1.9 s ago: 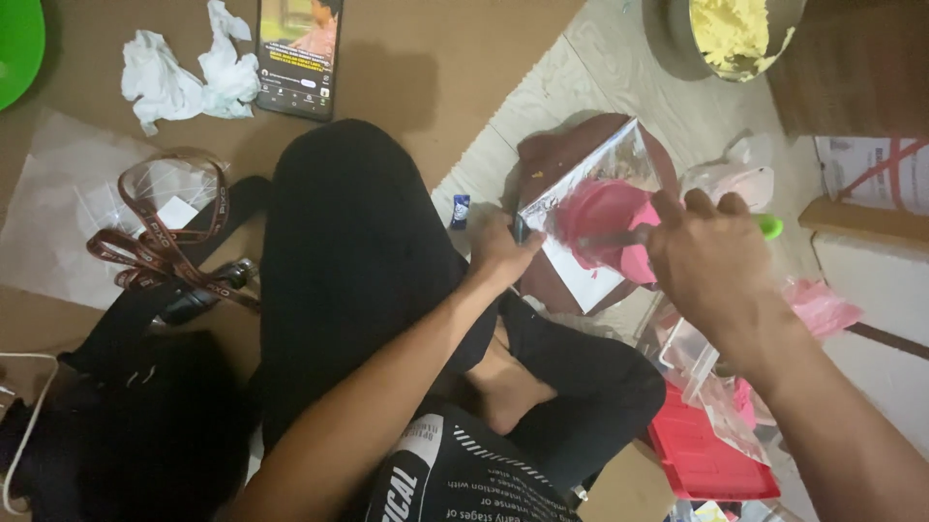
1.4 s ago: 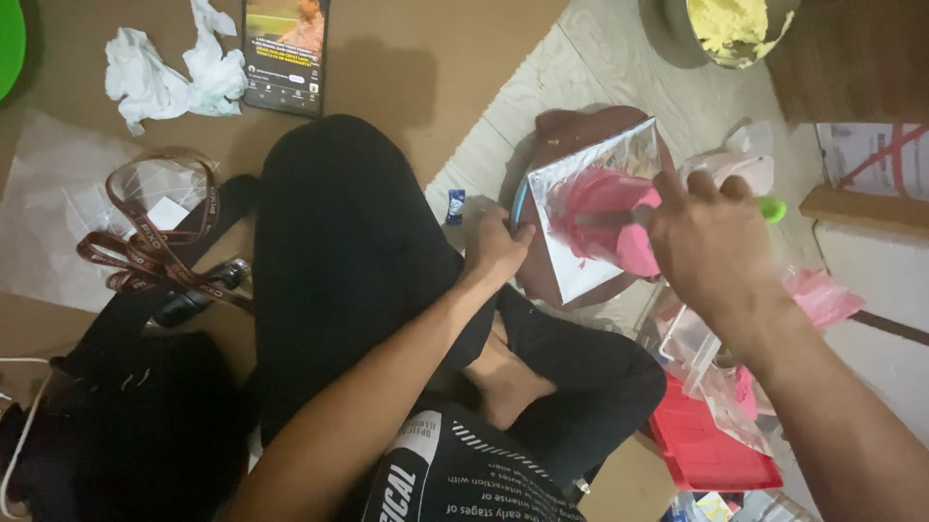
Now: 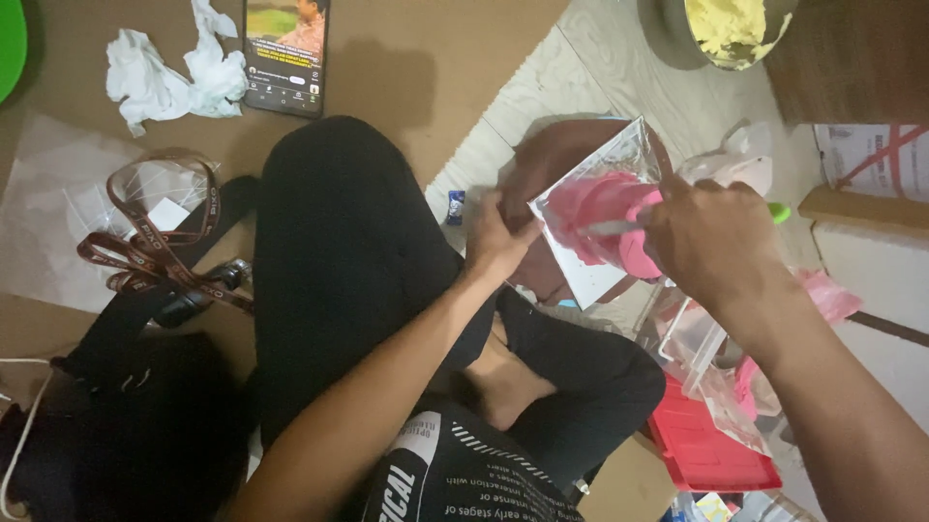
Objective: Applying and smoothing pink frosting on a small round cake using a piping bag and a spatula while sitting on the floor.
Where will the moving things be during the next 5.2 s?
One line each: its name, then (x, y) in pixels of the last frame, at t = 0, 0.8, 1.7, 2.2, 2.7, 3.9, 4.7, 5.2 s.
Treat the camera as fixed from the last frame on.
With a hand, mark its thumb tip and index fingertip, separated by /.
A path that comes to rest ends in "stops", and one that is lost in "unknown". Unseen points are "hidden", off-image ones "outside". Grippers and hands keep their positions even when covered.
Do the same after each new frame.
green-handled spatula: (675, 222) (677, 208) (678, 224) (683, 239) (681, 217) (695, 196) (691, 195) (683, 218)
brown cake turntable: (549, 162) (539, 183) (565, 149) (537, 212) (543, 192) (531, 209) (559, 145) (536, 208)
left hand: (537, 225)/(500, 195) (529, 225)/(502, 204) (541, 238)/(517, 227) (529, 247)/(516, 233) (527, 234)/(514, 221) (539, 261)/(516, 251) (538, 251)/(509, 228) (533, 242)/(506, 224)
right hand: (666, 218)/(670, 227) (665, 211)/(672, 217) (662, 223)/(684, 230) (679, 231)/(686, 241) (674, 217)/(688, 229) (684, 193)/(696, 199) (677, 196)/(691, 189) (671, 214)/(676, 226)

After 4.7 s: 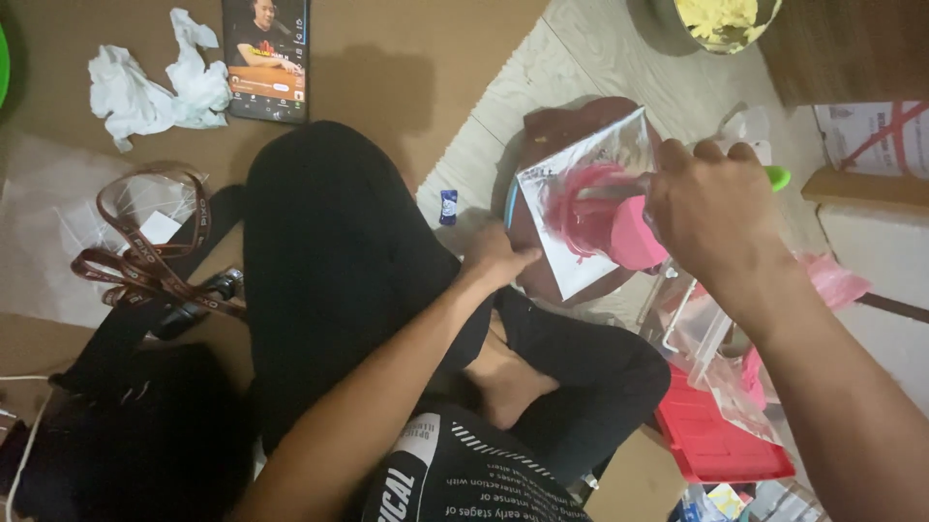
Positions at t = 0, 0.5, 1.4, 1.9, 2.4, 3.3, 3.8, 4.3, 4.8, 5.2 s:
green-handled spatula: (679, 186) (671, 209) (669, 212) (673, 199) (668, 214) (670, 215) (674, 221) (691, 187) (671, 204) (678, 191)
brown cake turntable: (549, 138) (527, 203) (535, 168) (528, 183) (536, 177) (534, 188) (547, 152) (544, 152) (533, 183) (540, 156)
left hand: (530, 246)/(501, 224) (525, 237)/(498, 220) (540, 245)/(503, 228) (529, 212)/(498, 185) (527, 228)/(508, 225) (524, 215)/(508, 186) (545, 207)/(505, 175) (523, 251)/(511, 245) (534, 237)/(503, 210) (544, 208)/(495, 164)
right hand: (665, 187)/(679, 179) (659, 206)/(666, 218) (660, 205)/(673, 216) (660, 191)/(680, 199) (660, 211)/(674, 222) (662, 219)/(677, 226) (669, 214)/(674, 135) (686, 172)/(702, 185) (663, 206)/(663, 207) (669, 188)/(690, 195)

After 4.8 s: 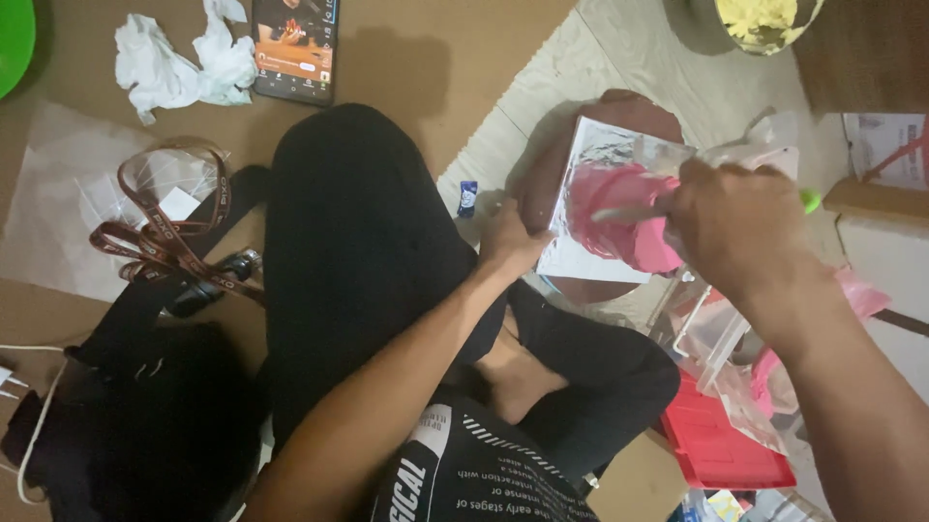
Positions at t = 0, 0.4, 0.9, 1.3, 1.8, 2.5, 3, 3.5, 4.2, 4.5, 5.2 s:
green-handled spatula: (694, 209) (701, 196) (696, 206) (696, 206) (737, 169) (700, 202) (704, 206) (705, 208) (700, 207) (731, 179) (713, 208)
brown cake turntable: (549, 181) (558, 154) (546, 211) (551, 178) (548, 162) (557, 164) (583, 130) (557, 176) (586, 121) (542, 184) (555, 156)
left hand: (548, 236)/(517, 208) (560, 207)/(512, 160) (551, 235)/(522, 210) (536, 223)/(519, 209) (548, 251)/(517, 233) (539, 211)/(517, 183) (549, 229)/(522, 208) (553, 234)/(529, 210) (555, 214)/(514, 182) (544, 248)/(517, 223) (548, 233)/(525, 218)
right hand: (686, 210)/(685, 211) (692, 192)/(714, 200) (684, 199)/(701, 209) (686, 198)/(708, 204) (728, 160)/(755, 175) (691, 200)/(694, 207) (687, 202)/(709, 202) (689, 213)/(695, 215) (693, 202)/(699, 178) (720, 179)/(735, 183) (710, 208)/(723, 202)

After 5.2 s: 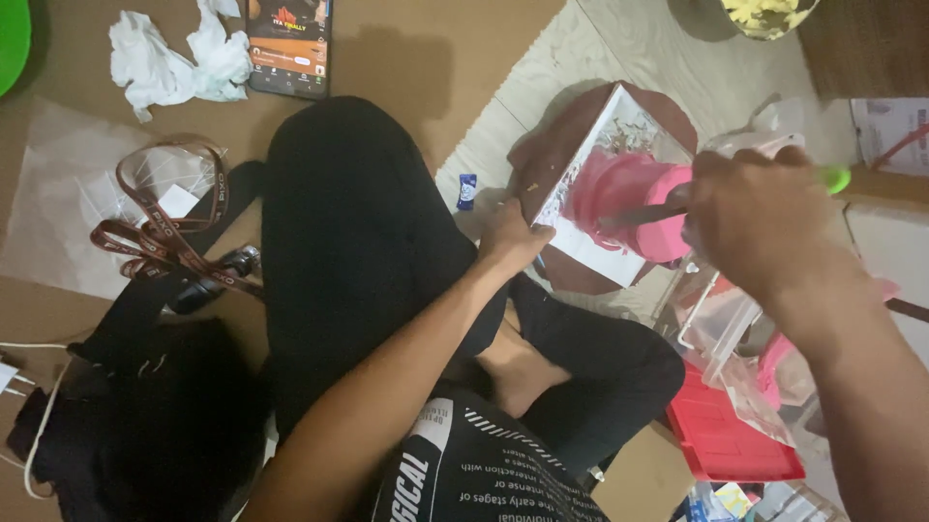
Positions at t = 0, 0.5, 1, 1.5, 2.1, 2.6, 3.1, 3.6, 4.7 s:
green-handled spatula: (711, 200) (719, 178) (706, 190) (695, 189) (705, 182) (722, 191) (705, 196) (723, 168) (692, 195)
brown cake turntable: (552, 152) (554, 152) (569, 127) (549, 211) (547, 188) (551, 160) (552, 151) (547, 175) (542, 184)
left hand: (547, 230)/(524, 216) (550, 233)/(528, 219) (548, 200)/(517, 171) (541, 232)/(530, 227) (537, 231)/(522, 211) (555, 234)/(521, 218) (537, 212)/(517, 189) (548, 242)/(520, 228) (536, 212)/(517, 201)
right hand: (708, 200)/(722, 193) (704, 176)/(718, 188) (704, 193)/(715, 185) (676, 189)/(702, 192) (695, 177)/(717, 183) (710, 201)/(722, 187) (690, 199)/(693, 197) (711, 167)/(733, 169) (678, 198)/(692, 193)

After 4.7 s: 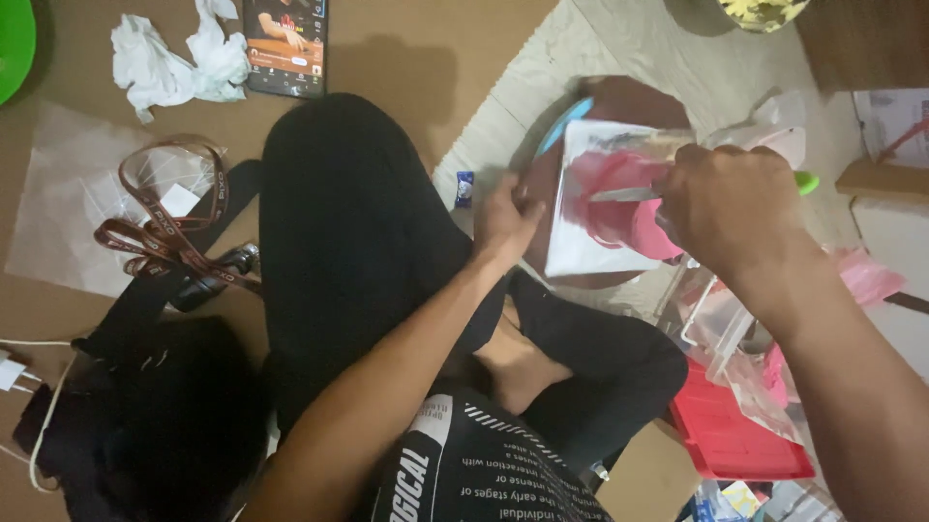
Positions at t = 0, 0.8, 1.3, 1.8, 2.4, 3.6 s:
green-handled spatula: (694, 190) (693, 190) (692, 193) (692, 192) (694, 197) (649, 359)
brown cake turntable: (543, 180) (538, 168) (555, 138) (548, 183) (551, 148) (554, 212)
left hand: (537, 207)/(518, 197) (540, 215)/(516, 183) (550, 196)/(512, 160) (549, 216)/(518, 191) (539, 218)/(514, 178) (527, 183)/(512, 168)
right hand: (680, 193)/(694, 189) (680, 187)/(698, 191) (680, 185)/(696, 196) (682, 190)/(691, 194) (682, 194)/(697, 199) (657, 386)/(643, 358)

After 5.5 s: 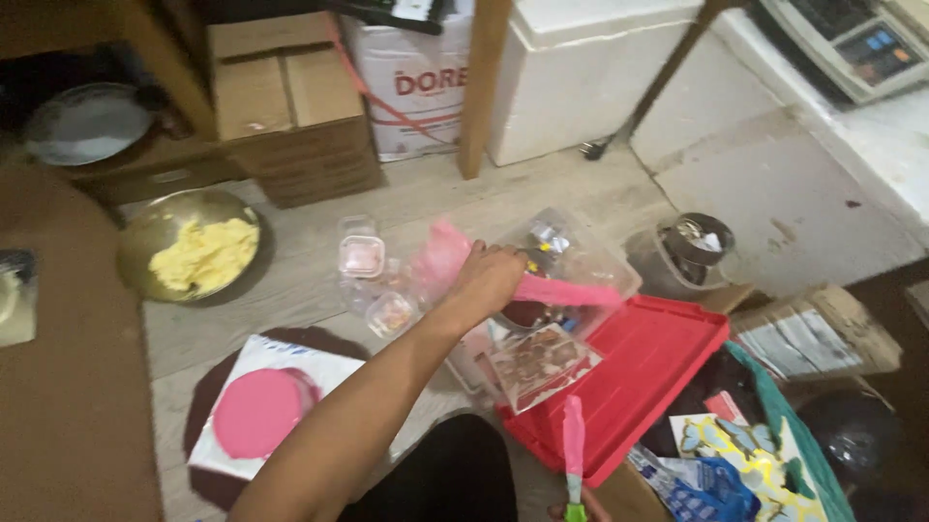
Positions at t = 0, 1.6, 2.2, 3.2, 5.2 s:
green-handled spatula: hidden hidden outside outside (558, 518)
pink piping bag: (501, 278) (162, 377) (72, 483) outside (448, 493)
left hand: (512, 278)/(517, 276) (66, 388)/(78, 373) outside outside outside

